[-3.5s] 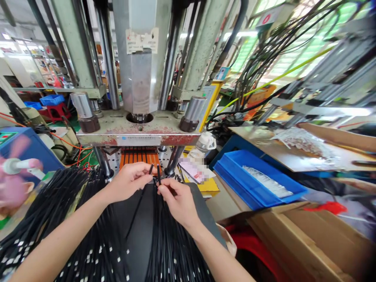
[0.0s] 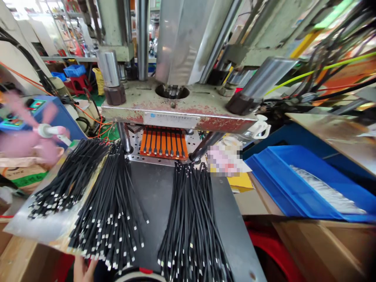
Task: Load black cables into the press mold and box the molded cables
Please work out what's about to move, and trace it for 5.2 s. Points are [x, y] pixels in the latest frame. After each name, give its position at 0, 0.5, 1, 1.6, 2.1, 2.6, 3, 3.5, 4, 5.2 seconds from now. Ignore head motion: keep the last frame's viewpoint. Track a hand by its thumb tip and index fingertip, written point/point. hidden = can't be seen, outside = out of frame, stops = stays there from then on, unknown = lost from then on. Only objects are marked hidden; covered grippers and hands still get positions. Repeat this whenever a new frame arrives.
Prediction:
black cable: hidden hidden hidden hidden hidden [123, 190] [159, 199] [137, 176] [118, 188] [120, 192]
black cable: hidden hidden hidden hidden hidden hidden [189, 208] [141, 176] [122, 184] [126, 185]

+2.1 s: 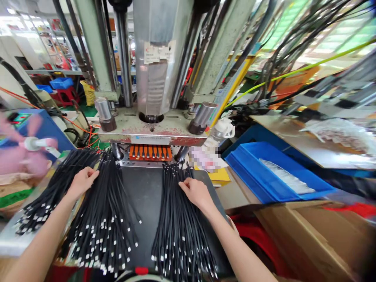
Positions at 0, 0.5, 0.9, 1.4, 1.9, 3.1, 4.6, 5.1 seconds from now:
black cable: [167, 152] [167, 152] [167, 152] [167, 152] [167, 152] [167, 152] [167, 152] [161, 158]
black cable: hidden [122, 197] [146, 199] [132, 185] [118, 197] [120, 200] stops
black cable: hidden hidden [169, 204] [135, 185] [120, 193] [124, 194] stops
left hand: [99, 172]/[94, 177] [116, 174]/[114, 177] [160, 174]/[163, 177] [117, 158]/[114, 165] [96, 174]/[95, 179] [92, 172]/[90, 172] unknown
right hand: [179, 183]/[183, 188] [182, 184]/[183, 189] [171, 178]/[173, 185] [137, 199]/[145, 208] [136, 206]/[137, 207] [188, 170]/[188, 171] unknown

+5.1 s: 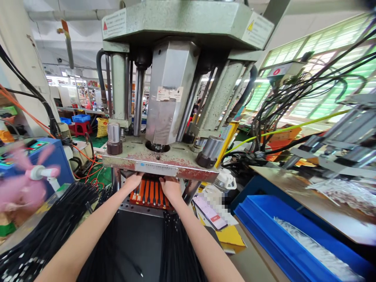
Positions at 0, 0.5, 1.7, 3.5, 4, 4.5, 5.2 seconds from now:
black cable: [102, 250] [102, 250] [102, 250] [141, 193] [138, 194] [136, 191] [136, 191]
black cable: [110, 240] [110, 240] [110, 240] [145, 193] [141, 194] stops
right hand: [162, 179]/[163, 180] [160, 178]/[156, 180] [160, 243]/[156, 242] [139, 180]/[139, 185] [144, 185]/[145, 185] [174, 216]/[180, 221] [167, 221]/[165, 229]

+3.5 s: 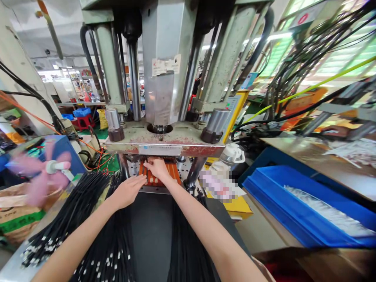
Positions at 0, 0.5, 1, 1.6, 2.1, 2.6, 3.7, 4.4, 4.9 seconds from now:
black cable: hidden hidden hidden [139, 209] [162, 207] [146, 166] [151, 176] [153, 170] [153, 170]
black cable: hidden hidden hidden [172, 224] [168, 209] [149, 166] [155, 177] [157, 169] [157, 169]
left hand: [140, 189]/[149, 182] [151, 166]/[152, 162] [136, 181]/[134, 179] [150, 181]/[151, 182] [172, 178]/[170, 184] [161, 146]/[165, 148] [160, 158]/[159, 158] [132, 187]/[132, 190] [176, 179]/[176, 178]
right hand: [145, 164]/[146, 168] [151, 168]/[151, 168] [182, 193]/[188, 196] [174, 196]/[173, 203] [173, 176]/[180, 177] [152, 179]/[153, 182] [156, 170]/[156, 171] [186, 204]/[191, 214] [172, 179]/[172, 189]

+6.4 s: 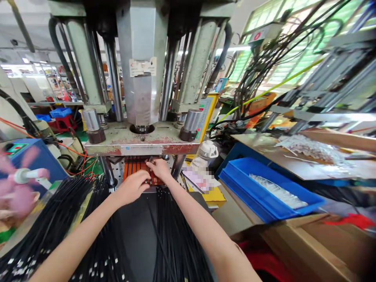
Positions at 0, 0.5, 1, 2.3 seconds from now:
left hand: [148, 184]/[152, 177] [150, 166]/[151, 161] [130, 172]/[131, 168] [150, 187]/[149, 190]
right hand: [147, 163]/[146, 165] [152, 171]/[149, 167] [154, 186]/[154, 186] [147, 198]/[145, 204]

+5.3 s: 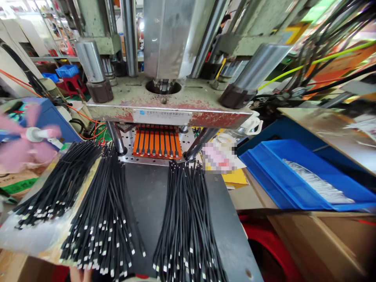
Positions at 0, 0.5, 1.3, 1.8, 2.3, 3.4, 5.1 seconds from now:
black cable: hidden hidden hidden hidden hidden [150, 183] [116, 177]
black cable: hidden hidden hidden hidden hidden [157, 183] [120, 176]
left hand: [89, 259]/[75, 243] [74, 268]/[65, 249] outside/[29, 274] [98, 203]/[104, 196] [110, 166]/[111, 166] [162, 129]/[151, 143] [85, 149]/[77, 148]

